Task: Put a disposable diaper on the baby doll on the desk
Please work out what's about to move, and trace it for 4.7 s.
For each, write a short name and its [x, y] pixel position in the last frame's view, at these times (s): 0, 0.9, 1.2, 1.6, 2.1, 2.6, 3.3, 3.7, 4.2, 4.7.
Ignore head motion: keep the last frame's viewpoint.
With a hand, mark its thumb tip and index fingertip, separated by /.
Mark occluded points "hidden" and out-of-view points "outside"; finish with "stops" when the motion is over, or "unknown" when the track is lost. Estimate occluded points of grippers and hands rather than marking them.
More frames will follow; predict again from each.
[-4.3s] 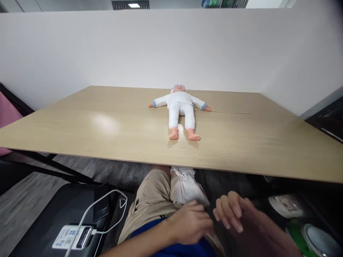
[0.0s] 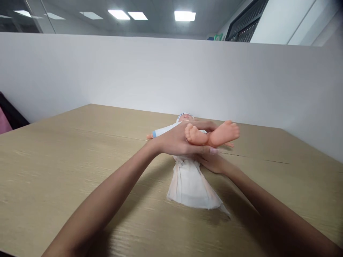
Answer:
baby doll in white clothes: [187, 127] [193, 146] [191, 146] [195, 158] stops
white disposable diaper: [190, 182] [192, 182] [192, 182] [191, 183] [196, 157] [192, 162] [195, 175] [194, 176] [195, 173] [187, 176]
left hand: [219, 155]/[227, 143] [168, 192]/[185, 181] [166, 186]/[185, 181] [183, 205]/[184, 180] [187, 148]/[179, 154] [183, 143]/[177, 152] [220, 166]/[210, 157] [217, 171]/[209, 154] [191, 156]/[189, 140] [161, 163]/[153, 168]
right hand: [198, 154]/[192, 147] [222, 189]/[207, 185] [224, 187]/[208, 182] [211, 205]/[209, 187] [212, 151]/[211, 158] [205, 147]/[205, 157] [218, 172]/[227, 175] [222, 160]/[230, 169] [213, 168]/[204, 158] [176, 157]/[184, 156]

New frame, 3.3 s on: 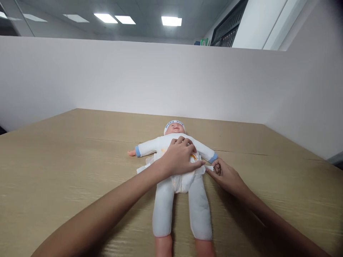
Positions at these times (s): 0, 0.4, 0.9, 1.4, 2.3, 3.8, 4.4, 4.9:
white disposable diaper: [182, 173] [180, 173] [179, 170] [174, 174] [175, 176] [177, 172] stops
left hand: [203, 162]/[195, 154] [201, 166]/[195, 151] [176, 154]/[174, 139] [149, 164]/[141, 169] [148, 169]/[138, 171] [173, 197]/[166, 193] [171, 185]/[168, 186] [170, 181]/[158, 173]
right hand: [205, 168]/[213, 170] [206, 156]/[214, 164] [196, 164]/[188, 155] [162, 156]/[169, 155] [164, 158]/[172, 155] [190, 199]/[188, 199] [183, 191]/[182, 189] [187, 183]/[193, 179]

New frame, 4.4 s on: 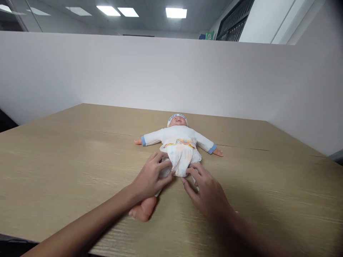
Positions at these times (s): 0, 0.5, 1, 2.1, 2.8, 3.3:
baby doll in white clothes: [179, 142] [179, 142] [179, 142] [180, 145] hidden outside
white disposable diaper: [181, 158] [179, 159] [180, 159] [182, 161] [194, 246] outside
left hand: [174, 173]/[171, 174] [173, 169]/[162, 162] [176, 167]/[173, 170] [161, 141]/[157, 136] unknown
right hand: [185, 179]/[184, 177] [189, 172]/[195, 168] [188, 170]/[190, 172] [198, 144]/[200, 142] outside outside

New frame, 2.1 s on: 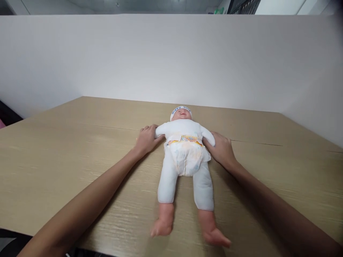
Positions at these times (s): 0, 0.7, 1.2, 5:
baby doll in white clothes: [184, 140] hidden outside hidden
white disposable diaper: [186, 156] [199, 244] outside outside
right hand: [204, 139]/[205, 136] outside outside outside

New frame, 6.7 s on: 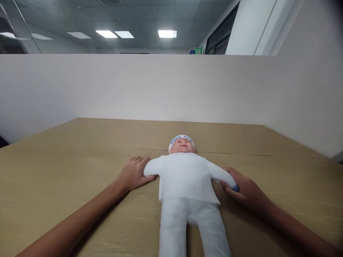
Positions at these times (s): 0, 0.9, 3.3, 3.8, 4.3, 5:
baby doll in white clothes: [188, 193] [181, 151] stops
left hand: [156, 174]/[149, 168] [153, 146]/[151, 138] unknown
right hand: [222, 183]/[219, 175] [207, 149]/[209, 142] unknown

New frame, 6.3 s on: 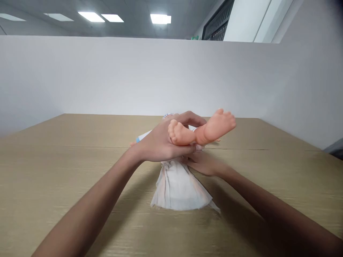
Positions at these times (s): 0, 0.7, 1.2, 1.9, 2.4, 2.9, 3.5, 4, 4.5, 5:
baby doll in white clothes: [177, 136] [179, 147] [175, 148] [180, 156] stops
white disposable diaper: [178, 184] [180, 186] [180, 186] [181, 183] [179, 152] [175, 166] [177, 170] [176, 173] [176, 174] [176, 171]
left hand: [197, 148]/[206, 131] [149, 204]/[169, 188] [147, 196]/[170, 190] [168, 194]/[170, 190] [172, 137]/[170, 139] [167, 146]/[166, 152] [177, 148]/[177, 146] [198, 163]/[193, 153] [198, 166]/[192, 152] [172, 155]/[171, 141]
right hand: [193, 145]/[190, 155] [213, 188]/[201, 188] [212, 188]/[199, 188] [203, 196]/[192, 185] [191, 137]/[189, 141] unknown

